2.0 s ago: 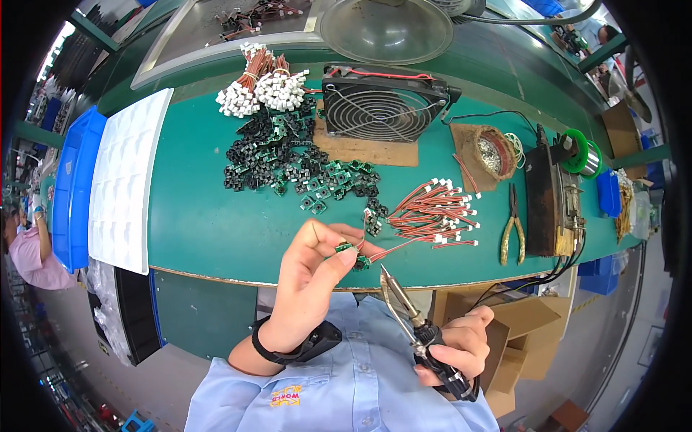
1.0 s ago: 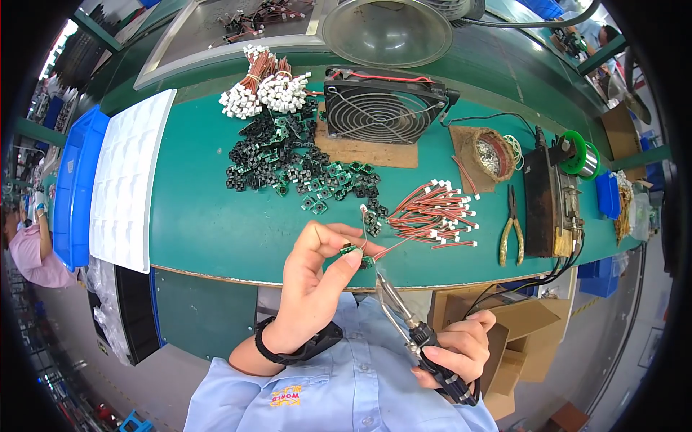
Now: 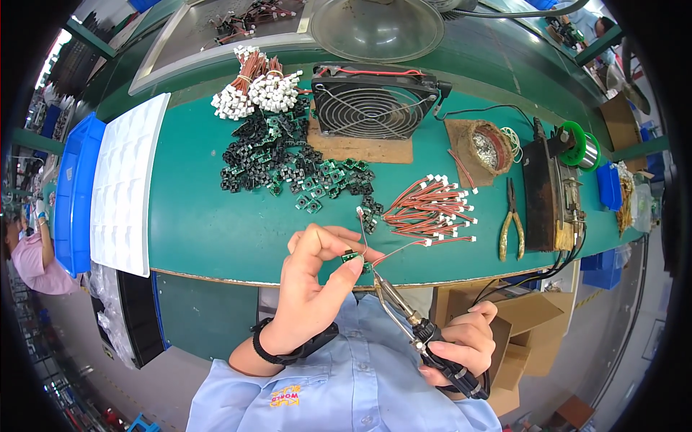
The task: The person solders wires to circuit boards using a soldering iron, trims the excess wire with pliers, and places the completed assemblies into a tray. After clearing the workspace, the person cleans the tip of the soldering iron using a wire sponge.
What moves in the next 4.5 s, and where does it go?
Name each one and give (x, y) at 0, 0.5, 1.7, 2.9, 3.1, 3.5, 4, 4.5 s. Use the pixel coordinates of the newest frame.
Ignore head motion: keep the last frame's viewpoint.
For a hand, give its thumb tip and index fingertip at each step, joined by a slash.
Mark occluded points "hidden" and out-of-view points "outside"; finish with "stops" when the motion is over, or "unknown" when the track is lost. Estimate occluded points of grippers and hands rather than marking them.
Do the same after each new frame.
black soldering iron with feed tube: (425, 330) (446, 329) (498, 233) (418, 280) (419, 279) (425, 265) (432, 279) (419, 254)
green circuit board with two red leads: (356, 260) (354, 261) (289, 239) stops
yellow-handled pliers: (511, 218) (511, 218) (511, 218) (511, 211) (525, 235) (479, 303) (474, 288) (517, 225)
left hand: (356, 262)/(343, 258) (355, 261)/(343, 255) (269, 245)/(266, 231) (410, 329)/(421, 295) (411, 326)/(418, 292) (415, 321)/(426, 289) (409, 329)/(425, 303) (406, 304)/(412, 273)
right hand: (413, 364)/(427, 345) (433, 370)/(452, 343) (479, 244)/(507, 218) (499, 228)/(515, 224) (515, 247)/(525, 242) (464, 311)/(481, 319) (466, 292)/(490, 300) (495, 255)/(510, 251)

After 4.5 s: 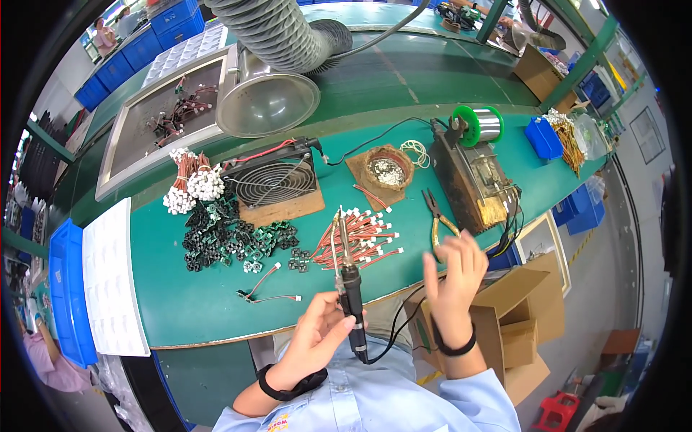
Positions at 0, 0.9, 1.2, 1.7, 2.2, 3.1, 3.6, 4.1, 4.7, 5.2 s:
black soldering iron with feed tube: (350, 279) (375, 285) (375, 289) (382, 288) (384, 287) (387, 293) (385, 293) (387, 292) (395, 283) (393, 290)
left hand: (353, 323)/(350, 296) (348, 276)/(340, 279) (341, 263)/(338, 266) (342, 265)/(339, 264) (342, 268)/(339, 267) (346, 274)/(343, 273) (343, 273)/(342, 274) (345, 275)/(343, 276) (365, 305)/(382, 296) (370, 310)/(393, 299)
right hand: (428, 257)/(441, 247) (381, 316)/(356, 311) (380, 319)/(356, 317) (382, 318)/(360, 315) (384, 318)/(362, 314) (388, 323)/(365, 324) (386, 323)/(365, 324) (388, 324)/(366, 324) (398, 317)/(367, 316) (395, 323)/(367, 322)

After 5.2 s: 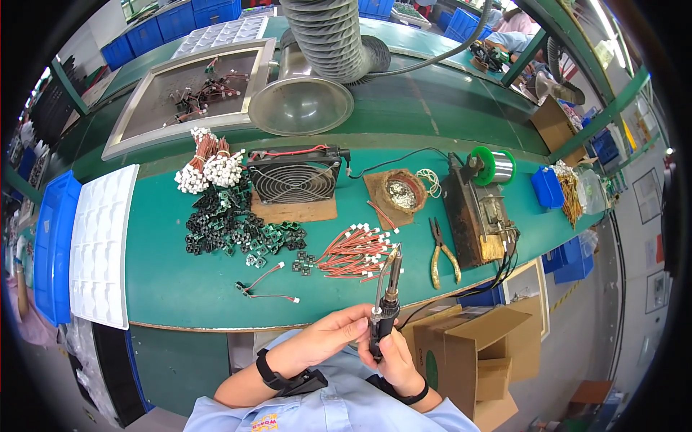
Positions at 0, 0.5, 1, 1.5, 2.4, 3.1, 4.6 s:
left hand: (365, 321)/(387, 315) (365, 321)/(388, 314) (345, 288)/(344, 286) (358, 275)/(353, 275) (361, 277)/(358, 279) (358, 307)/(349, 310) (366, 310)/(358, 313)

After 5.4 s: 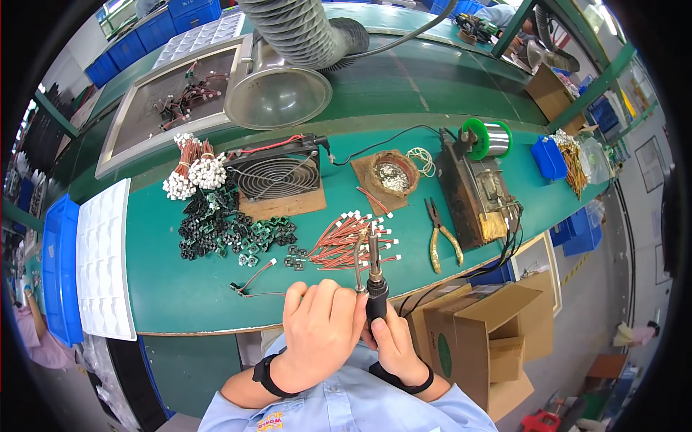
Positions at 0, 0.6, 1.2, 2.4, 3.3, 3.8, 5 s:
black soldering iron with feed tube: (376, 287) (413, 240) (340, 277) (380, 302) (374, 286) (361, 265) (420, 286)
yellow-handled pliers: (440, 232) (440, 232) (440, 232) (427, 296) (403, 304) (436, 223) (436, 223)
left hand: (357, 299)/(351, 301) (358, 289)/(349, 282) (364, 302)/(378, 288) (366, 316)/(394, 307) (365, 313)/(377, 301) (374, 304)/(380, 277) (240, 299)/(234, 279)
right hand: (378, 317)/(361, 303) (416, 259)/(390, 265) (404, 283)/(407, 274) (414, 305)/(433, 305) (385, 310)/(398, 316) (429, 303)/(437, 294) (412, 330)/(436, 309)

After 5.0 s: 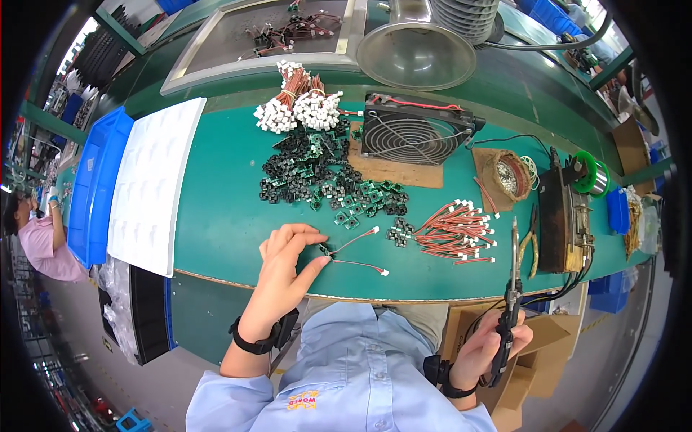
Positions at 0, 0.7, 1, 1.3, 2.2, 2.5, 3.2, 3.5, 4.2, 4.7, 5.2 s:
black soldering iron with feed tube: (512, 297) (519, 296) (520, 299) (521, 300) (519, 290) (525, 291) (520, 295) (524, 298) (516, 296) (519, 298) (497, 244)
green circuit board with two red leads: (327, 253) (349, 309) (360, 320) (364, 329) (209, 216) (215, 211) stops
left hand: (319, 261)/(320, 237) (346, 306)/(339, 298) (357, 323)/(349, 309) (360, 334)/(351, 317) (207, 219)/(203, 215) outside (281, 410)/outside (269, 379)/(305, 428) (339, 300)/(343, 262) (329, 304)/(322, 257) (378, 294)/(385, 258)
right hand: (496, 339)/(515, 323) (498, 347)/(522, 318) (501, 347)/(524, 319) (501, 347)/(524, 319) (504, 336)/(524, 310) (508, 334)/(526, 309) (501, 337)/(522, 314) (504, 335)/(525, 316) (495, 332)/(517, 313) (498, 323)/(519, 311) (476, 278)/(482, 264)

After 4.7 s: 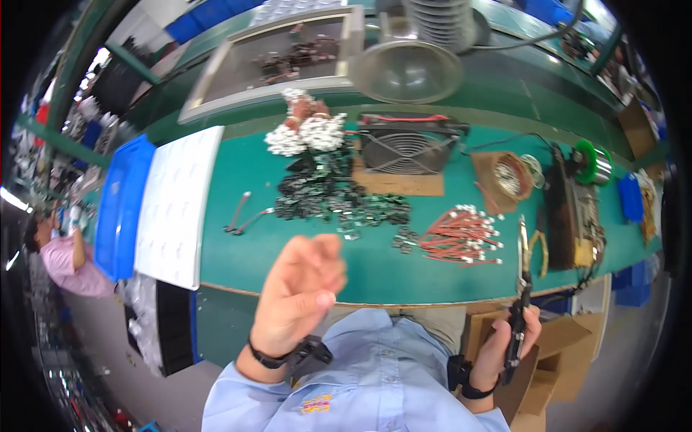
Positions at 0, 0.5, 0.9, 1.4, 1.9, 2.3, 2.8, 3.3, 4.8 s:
black soldering iron with feed tube: (522, 294) (497, 242) (489, 248) (503, 238) (468, 279) (470, 279) (486, 272) (467, 264) (432, 268)
small green circuit board with black components: hidden (401, 233) (395, 272) (395, 268) (395, 268) (395, 268) (390, 273) (410, 309) (404, 320)
red lead with white connector: (480, 262) (480, 262) (480, 262) (447, 256) (435, 306) (438, 309) (449, 304) (442, 307) hidden
left hand: (329, 304)/(319, 262) (383, 299)/(386, 264) (386, 307)/(395, 277) outside (417, 321)/(417, 309) (409, 314)/(407, 302) (387, 283)/(393, 272) (405, 309)/(415, 297) (390, 322)/(408, 305)
right hand: (503, 320)/(523, 307) (479, 278)/(482, 263) (469, 284)/(474, 268) (480, 273)/(486, 257) (437, 322)/(446, 312) (439, 318)/(454, 311) (451, 313)/(474, 304) (429, 318)/(457, 306) (409, 327)/(433, 305)

